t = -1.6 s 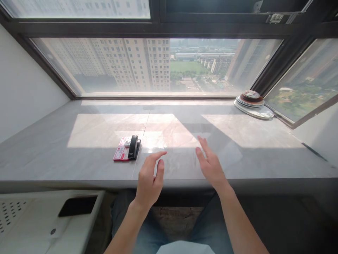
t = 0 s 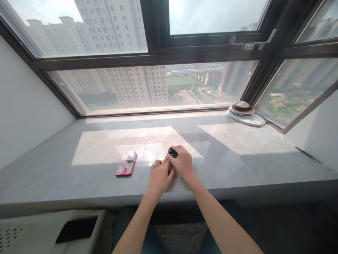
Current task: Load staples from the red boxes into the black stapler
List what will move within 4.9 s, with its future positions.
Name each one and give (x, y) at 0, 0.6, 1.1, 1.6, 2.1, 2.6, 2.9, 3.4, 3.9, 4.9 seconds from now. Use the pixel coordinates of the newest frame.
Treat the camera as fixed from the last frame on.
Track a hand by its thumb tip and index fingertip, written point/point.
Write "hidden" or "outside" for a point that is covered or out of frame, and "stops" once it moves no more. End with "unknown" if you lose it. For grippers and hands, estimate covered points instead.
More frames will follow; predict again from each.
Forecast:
black stapler: (173, 153) (183, 152) (182, 152) (182, 152) (182, 152) (182, 152) (182, 152) (182, 153) (184, 159) (178, 161)
red staple box: (129, 168) (129, 168) (159, 171) (184, 168) (176, 169) (182, 169) stops
left hand: (174, 168)/(175, 159) (157, 164)/(160, 158) (156, 175)/(159, 167) (174, 173)/(174, 162) (174, 175)/(174, 162) (171, 169)/(168, 159) (174, 170)/(176, 167) (170, 161)/(168, 156) (171, 167)/(169, 162) (171, 168)/(170, 162)
right hand: (171, 153)/(170, 147) (204, 152)/(201, 151) (187, 168)/(185, 168) (191, 165)/(194, 171) (180, 170)/(179, 171) (192, 172)/(193, 165) (187, 176)/(187, 170) (177, 164)/(177, 163) (176, 163)/(176, 159) (180, 157)/(183, 154)

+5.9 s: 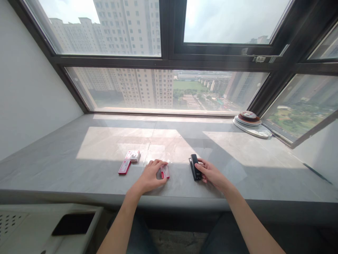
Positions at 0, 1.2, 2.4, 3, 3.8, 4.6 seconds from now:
black stapler: (195, 167) (186, 168) (186, 168) (186, 168) (187, 169) (200, 165)
red staple box: (165, 172) (180, 175) (180, 175) hidden hidden hidden
red staple box: (125, 167) (150, 176) (180, 172) hidden hidden hidden
red staple box: (129, 155) (129, 155) (130, 163) (180, 172) (180, 172) (195, 169)
small white box: (135, 156) (135, 156) (135, 156) (135, 156) (155, 158) (190, 157)
left hand: (165, 178)/(170, 164) (153, 181)/(151, 169) (131, 167)/(129, 157) (185, 182)/(183, 165) (155, 154)/(154, 152) (193, 160)/(193, 160)
right hand: (197, 164)/(194, 161) (187, 169)/(189, 162) (187, 169)/(188, 168) (187, 169)/(188, 168) (182, 183)/(185, 166) (197, 179)/(196, 171)

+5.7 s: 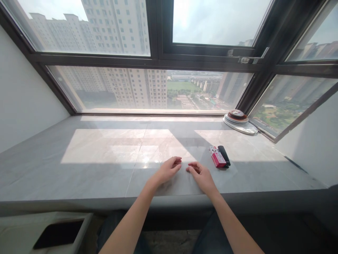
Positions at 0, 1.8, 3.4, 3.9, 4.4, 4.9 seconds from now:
right hand: (192, 166)/(190, 164) (179, 170)/(181, 158) unknown

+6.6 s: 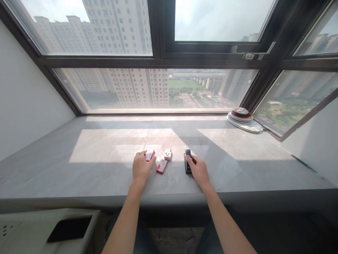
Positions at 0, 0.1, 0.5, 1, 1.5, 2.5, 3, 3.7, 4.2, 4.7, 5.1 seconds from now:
black stapler: (188, 162) (188, 161) (188, 161) (191, 164) (174, 165) (186, 165) (186, 165) (186, 165) (186, 165) (177, 164) (178, 165)
red staple box: (162, 167) (162, 167) (162, 167) (163, 166) (173, 177) (178, 177) (173, 177) (173, 177) (180, 176) (182, 175) (183, 177)
red staple box: (148, 155) (149, 151) (138, 168) stops
left hand: (154, 156)/(149, 152) (151, 154)/(147, 151) (144, 168)/(138, 164) (166, 166)/(162, 158) (176, 182)/(177, 168) (170, 182)/(170, 176) (171, 182)/(171, 174) (168, 182)/(167, 173) (174, 175)/(173, 176) (175, 174)/(174, 174) (183, 181)/(181, 178)
right hand: (189, 157)/(188, 161) (189, 157)/(188, 162) (188, 157)/(188, 161) (190, 164)/(192, 157) (173, 165)/(171, 160) (185, 173)/(187, 178) (174, 166)/(174, 167) (180, 176)/(180, 178) (193, 175)/(197, 178) (178, 164)/(179, 160) (177, 166)/(178, 162)

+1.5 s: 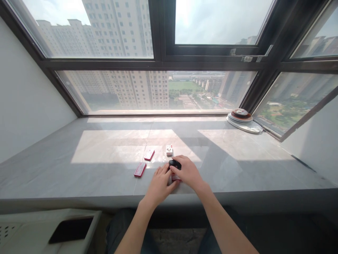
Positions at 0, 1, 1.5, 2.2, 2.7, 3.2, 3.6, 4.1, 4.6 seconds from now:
black stapler: (175, 165) (188, 165) (188, 165) (188, 165) (188, 165) (178, 163) (179, 165) (181, 163) (186, 161)
red staple box: (175, 177) (179, 177) (174, 176) (174, 176) (181, 175) (183, 175) (185, 177) (147, 167) hidden
left hand: (177, 181)/(179, 168) (172, 181)/(171, 175) (172, 181)/(173, 173) (169, 181)/(168, 172) (176, 175)/(174, 176) (177, 174)/(175, 174) (185, 180)/(182, 177) (150, 167)/(148, 164) (173, 158)/(172, 148)
right hand: (175, 165)/(172, 160) (186, 172)/(188, 178) (175, 165)/(175, 167) (181, 176)/(181, 178) (194, 175)/(198, 177) (179, 163)/(180, 160) (178, 166)/(180, 162) (182, 164)/(184, 162) (183, 155)/(184, 161)

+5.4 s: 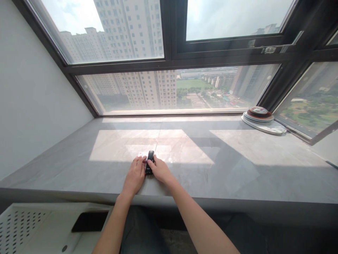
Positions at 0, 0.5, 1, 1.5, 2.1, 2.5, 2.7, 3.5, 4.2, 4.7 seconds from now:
left hand: (144, 164)/(148, 157) (176, 169)/(179, 161) (186, 173)/(184, 161) (186, 173)/(184, 161) (186, 170)/(185, 160) stops
right hand: (148, 160)/(150, 156) (197, 166)/(195, 157) (195, 171)/(195, 160) (194, 172)/(195, 160) unknown

